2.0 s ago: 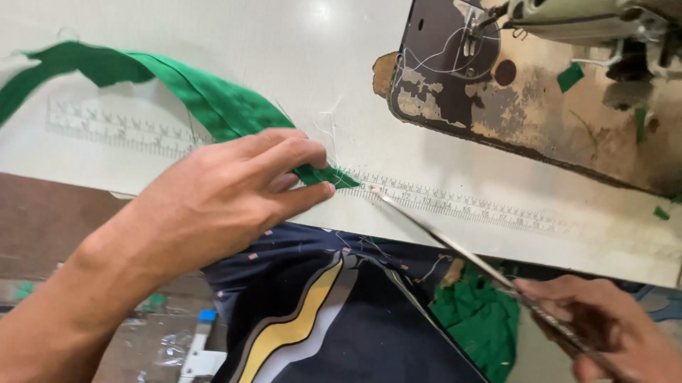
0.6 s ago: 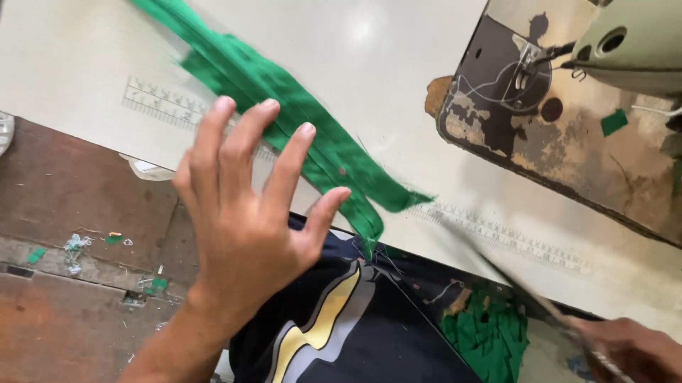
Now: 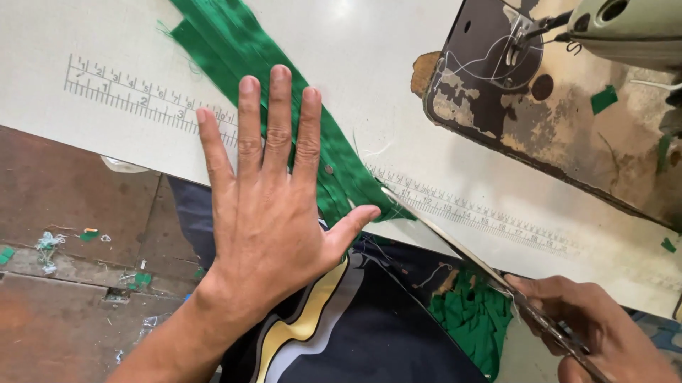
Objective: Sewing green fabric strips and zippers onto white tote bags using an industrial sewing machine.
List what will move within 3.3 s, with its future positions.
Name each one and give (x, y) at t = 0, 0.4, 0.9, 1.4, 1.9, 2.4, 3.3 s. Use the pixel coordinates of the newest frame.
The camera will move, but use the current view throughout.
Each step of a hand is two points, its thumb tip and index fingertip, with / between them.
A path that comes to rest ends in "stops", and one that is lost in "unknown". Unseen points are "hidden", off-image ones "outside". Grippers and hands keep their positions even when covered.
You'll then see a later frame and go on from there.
green zipper strip: (293, 112) (296, 107) (294, 103) (329, 99) (435, 154) (490, 175) (595, 230)
large metal scissors: (514, 295) (460, 298) (454, 311) (558, 242) (594, 192) stops
left hand: (386, 210)/(312, 88) (389, 216)/(308, 87) (385, 216)/(306, 87) (432, 219)/(347, 92) (474, 240)/(442, 137) (389, 179)/(359, 79) (486, 159)/(503, 119)
right hand: (554, 343)/(527, 277) (458, 367)/(464, 285) (457, 343)/(456, 296) (539, 330)/(562, 257) (613, 261)/(628, 186) (442, 271)/(476, 196) (525, 259)/(581, 221)

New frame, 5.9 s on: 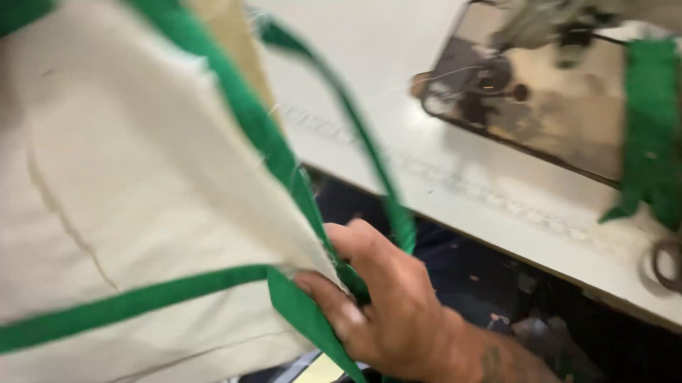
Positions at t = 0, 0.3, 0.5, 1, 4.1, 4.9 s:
large metal scissors: (667, 255) (667, 255) (667, 255) (667, 255) (415, 350) (433, 256)
white tote bag with green handles: (149, 202) (337, 68) (333, 52) (337, 36) (299, 39) (303, 27)
left hand: (259, 45)/(246, 8) (450, 4)/outside (419, 18)/outside (461, 56)/outside (371, 122)/(356, 54) (360, 97)/(390, 46)
right hand: (306, 279)/(317, 237) (427, 272)/(466, 217) (472, 213)/(533, 189) (341, 209)/(341, 167) outside (478, 313)/(449, 268)

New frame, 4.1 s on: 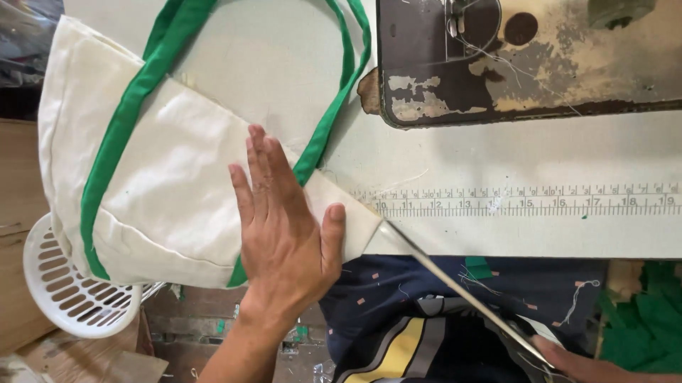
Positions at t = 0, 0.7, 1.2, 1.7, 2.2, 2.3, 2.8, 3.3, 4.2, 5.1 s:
large metal scissors: (501, 324) (482, 289) (652, 200) outside outside stops
white tote bag with green handles: (186, 181) (179, 171) (162, 176) (100, 180) (167, 176) (151, 189) (151, 180) (140, 207) (262, 208) (229, 204)
left hand: (333, 204)/(267, 146) (302, 188)/(300, 120) (150, 213)/(113, 193) (141, 127)/(76, 93) (242, 103)/(217, 95) (132, 130)/(130, 107) (51, 251)/(19, 217) (259, 205)/(248, 165) (282, 30)/(297, 18) (326, 147)/(311, 55)
right hand: (609, 360)/(586, 334) (571, 360)/(505, 282) unknown

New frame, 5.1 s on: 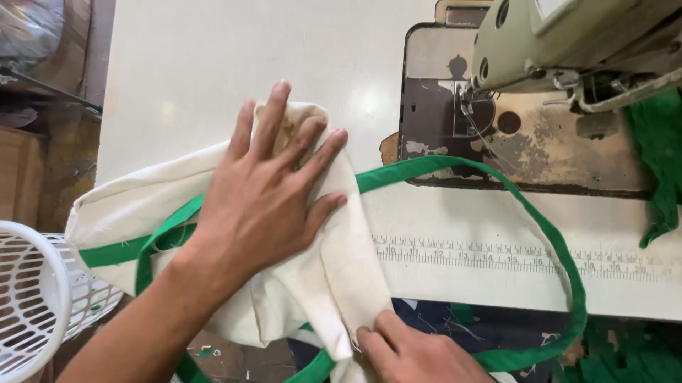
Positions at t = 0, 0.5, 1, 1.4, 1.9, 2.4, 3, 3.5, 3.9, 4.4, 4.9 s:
white tote bag with green handles: (245, 239) (245, 239) (248, 244) (250, 244) (268, 219) (307, 231) (297, 228) (297, 232) (282, 230) (272, 238) (256, 231)
left hand: (350, 199)/(348, 124) (356, 204)/(365, 128) (273, 226)/(284, 209) (323, 232)/(346, 180) (345, 184)/(365, 132) (384, 115)/(394, 109) (367, 114)/(374, 114) (381, 128)/(412, 117) (371, 122)/(379, 122) (332, 133)/(345, 132) (390, 216)/(380, 151)
right hand: (364, 372)/(359, 339) (371, 256)/(368, 222) (359, 251)/(345, 193) (367, 253)/(347, 203) (393, 275)/(394, 238) (451, 271)/(475, 242) (448, 281)/(426, 238) (416, 241)/(443, 226) (422, 249)/(417, 248) (413, 282)/(382, 252) (409, 287)/(406, 251)

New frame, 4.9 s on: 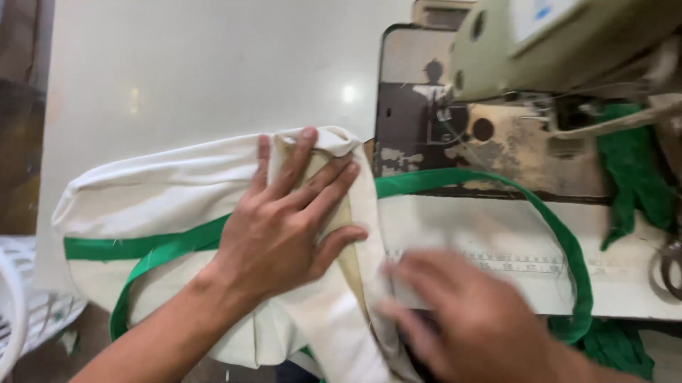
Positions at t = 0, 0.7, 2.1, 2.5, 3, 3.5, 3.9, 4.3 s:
green zipper strip: (634, 170) (634, 170) outside (521, 357) outside (440, 270) (422, 247) (414, 231)
white tote bag with green handles: (229, 245) (282, 202) (284, 192) (284, 192) (284, 192) (284, 192) (303, 209) (292, 206)
left hand: (370, 232)/(359, 164) (441, 183)/(428, 47) outside (579, 332)/(539, 290) outside (469, 185)/(446, 183) (419, 134)/(427, 103) (420, 181)/(429, 143)
right hand: (389, 304)/(386, 267) (431, 223)/(444, 146) outside outside/(571, 320) outside/(662, 330) (516, 302)/(480, 288) (465, 216)/(436, 201) (452, 229)/(471, 198)

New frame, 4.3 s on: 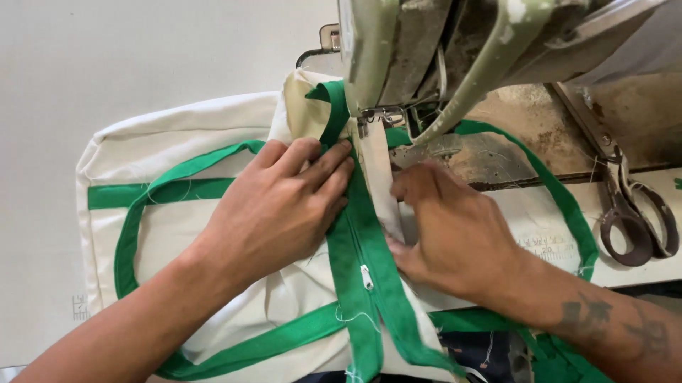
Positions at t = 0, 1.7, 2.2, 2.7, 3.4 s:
left hand: (345, 198)/(348, 160) (350, 196)/(353, 151) (356, 191)/(350, 149) (357, 192)/(355, 145) (358, 190)/(358, 150)
right hand: (392, 237)/(401, 204) (422, 177)/(378, 146) (384, 198)/(374, 147) (389, 216)/(371, 156) (387, 197)/(378, 146)

